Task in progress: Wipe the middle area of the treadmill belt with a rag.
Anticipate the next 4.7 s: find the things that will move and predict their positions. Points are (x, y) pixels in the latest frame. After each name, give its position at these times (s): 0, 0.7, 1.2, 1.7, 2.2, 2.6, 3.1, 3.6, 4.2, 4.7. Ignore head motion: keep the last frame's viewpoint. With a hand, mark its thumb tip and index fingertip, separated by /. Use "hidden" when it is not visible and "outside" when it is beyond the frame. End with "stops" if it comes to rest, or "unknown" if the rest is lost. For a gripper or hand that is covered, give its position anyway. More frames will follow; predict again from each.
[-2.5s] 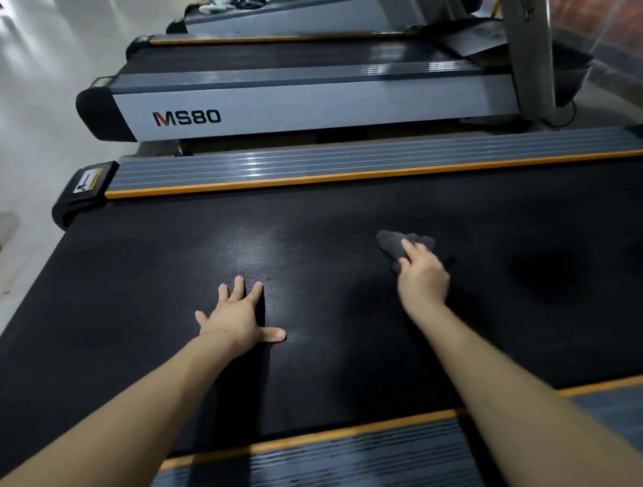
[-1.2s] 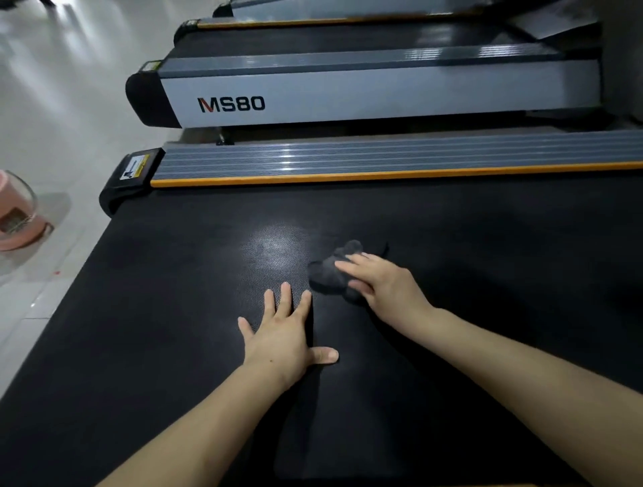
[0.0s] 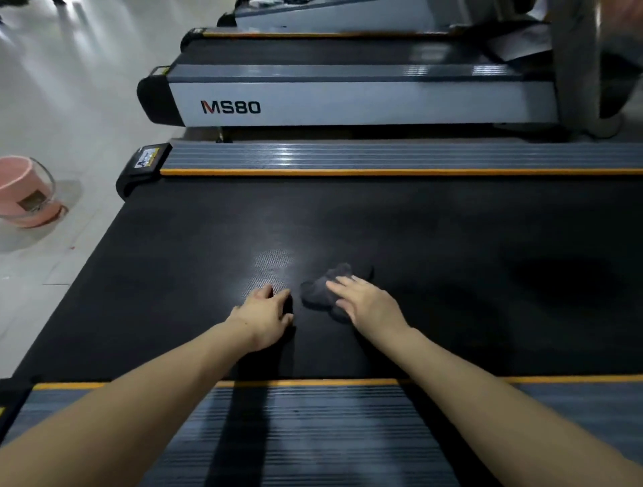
dark gray rag: (329, 289) (374, 268) (304, 271) (279, 279) (341, 287) (409, 292) (358, 305) (304, 326) (302, 332) (355, 317)
left hand: (291, 313)/(286, 289) (279, 316)/(276, 282) (285, 329)/(278, 291) (270, 342)/(258, 301) (267, 344)/(259, 310) (268, 351)/(259, 321) (275, 353)/(273, 327) (264, 360)/(267, 329) (261, 359)/(266, 334) (260, 361)/(261, 334)
right hand: (340, 305)/(331, 284) (382, 282)/(378, 262) (315, 278)/(307, 261) (285, 292)/(277, 273) (337, 305)/(338, 286) (415, 304)/(416, 284) (365, 319)/(362, 299) (306, 339)/(307, 321) (303, 347)/(305, 331) (356, 328)/(359, 313)

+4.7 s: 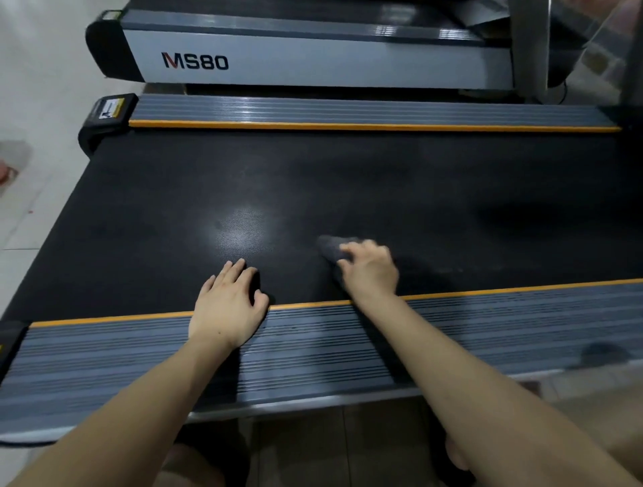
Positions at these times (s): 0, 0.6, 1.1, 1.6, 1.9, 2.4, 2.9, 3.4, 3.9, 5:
dark gray rag: (340, 251) (305, 266) (284, 248) (269, 166) (263, 148) (189, 144) (252, 139) (239, 138) (171, 143) (177, 153)
left hand: (256, 290)/(253, 270) (254, 292)/(248, 269) (244, 268)/(240, 250) (212, 188)/(210, 176) (189, 174)/(188, 162) (158, 173)/(157, 162) (145, 178)/(146, 163) (145, 179)/(146, 166) (144, 184)/(139, 178) (143, 183)/(137, 177)
right hand: (341, 260)/(344, 248) (317, 276)/(309, 262) (295, 251)/(289, 240) (276, 164)/(272, 156) (272, 142)/(271, 135) (186, 149)/(190, 139) (240, 147)/(255, 135) (245, 145)/(242, 134) (180, 154)/(175, 145) (175, 165)/(174, 155)

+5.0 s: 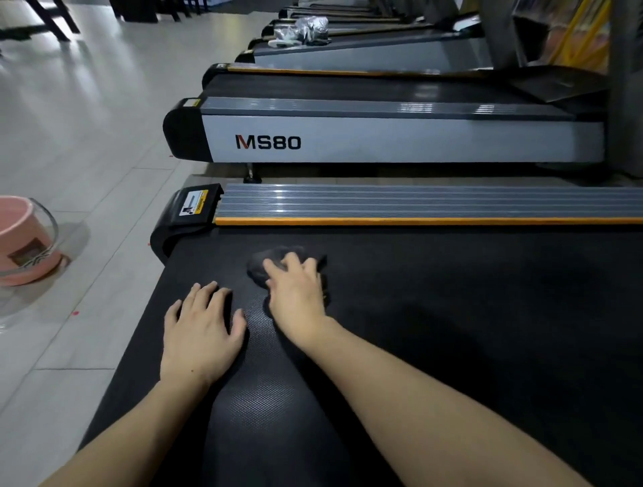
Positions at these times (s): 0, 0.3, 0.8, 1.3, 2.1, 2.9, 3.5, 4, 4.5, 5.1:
dark gray rag: (278, 264) (391, 263) (316, 273) (271, 300) (358, 271) (325, 358) (284, 394) (256, 336) (258, 261) (251, 249)
left hand: (237, 311)/(225, 297) (237, 311)/(225, 297) (234, 313)/(221, 299) (232, 314)/(223, 306) (242, 362)/(239, 337) (242, 361)/(236, 341) (199, 374)/(204, 346) (187, 374)/(189, 352) (190, 372)/(188, 351) (193, 374)/(186, 352)
right hand: (275, 281)/(273, 267) (392, 277)/(389, 260) (323, 286)/(316, 271) (280, 314)/(270, 296) (368, 276)/(363, 262) (336, 382)/(320, 364) (300, 415)/(281, 397) (271, 345)/(258, 328) (262, 270)/(260, 258) (259, 256)/(256, 244)

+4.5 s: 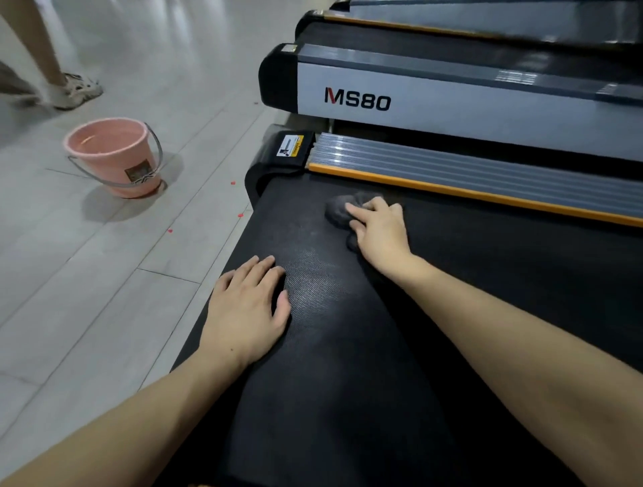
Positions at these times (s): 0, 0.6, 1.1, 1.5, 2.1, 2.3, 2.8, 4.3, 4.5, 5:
dark gray rag: (348, 211) (340, 199) (341, 325) (396, 432) (461, 447) (461, 357) (501, 476) outside outside (357, 430)
left hand: (282, 292)/(279, 276) (285, 295)/(278, 276) (271, 337)/(274, 308) (321, 440)/(321, 402) (349, 462)/(344, 425) (348, 460)/(340, 422) (348, 462)/(340, 422) (347, 463)/(339, 420) (347, 467)/(339, 430) (273, 462)/(278, 420)
right hand: (350, 220)/(349, 209) (347, 206)/(345, 195) (361, 333)/(346, 316) (417, 466)/(395, 439) (489, 476)/(468, 448) (479, 374)/(463, 358) outside/(511, 486) outside outside (374, 439)/(353, 423)

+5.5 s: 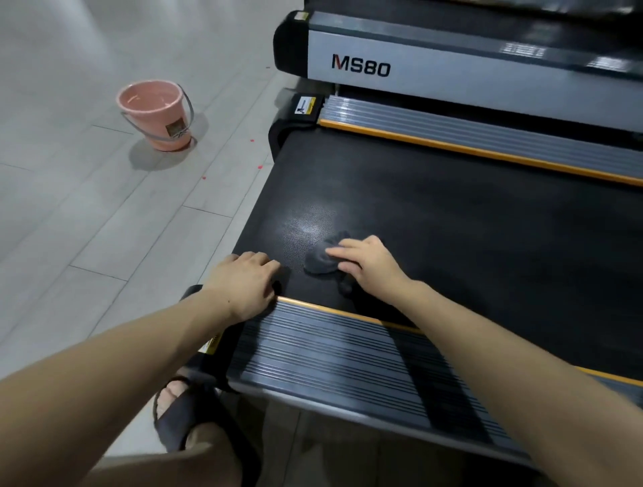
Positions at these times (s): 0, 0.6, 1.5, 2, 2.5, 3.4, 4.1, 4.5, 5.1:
dark gray rag: (327, 259) (287, 248) (290, 278) (287, 259) (281, 238) (307, 136) (291, 164) (289, 150) (264, 193)
left hand: (270, 284)/(273, 270) (247, 284)/(249, 270) (240, 281)/(241, 276) (236, 260)/(240, 255) (235, 205)/(242, 200) (262, 197)/(265, 189) (267, 199)/(263, 188) (260, 199)/(260, 192) (232, 240)/(238, 230)
right hand: (341, 265)/(331, 254) (299, 250)/(287, 238) (305, 283)/(290, 279) (302, 253)/(292, 245) (296, 233)/(288, 226) (315, 141)/(315, 132) (298, 167)/(296, 159) (296, 155)/(294, 147) (272, 196)/(269, 187)

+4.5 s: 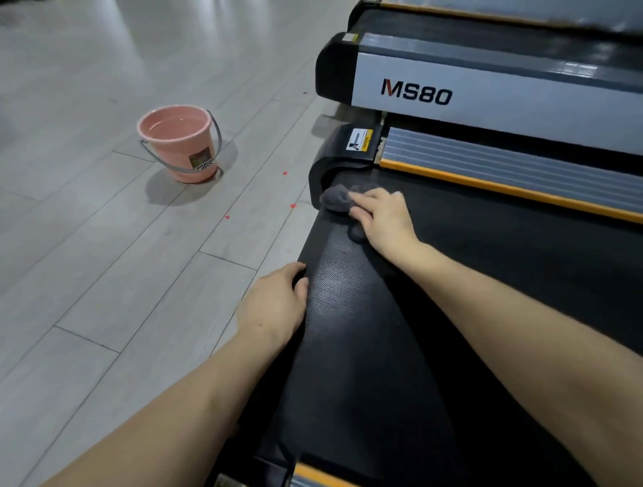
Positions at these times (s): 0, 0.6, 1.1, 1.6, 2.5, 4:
dark gray rag: (342, 201) (309, 268) (291, 297) (329, 435) outside outside
left hand: (301, 274)/(301, 260) (258, 343)/(268, 320) (216, 360)/(226, 336) (209, 390)/(230, 360) outside outside
right hand: (352, 208)/(349, 197) (321, 274)/(316, 259) (305, 305)/(301, 289) (348, 442)/(330, 422) outside unknown

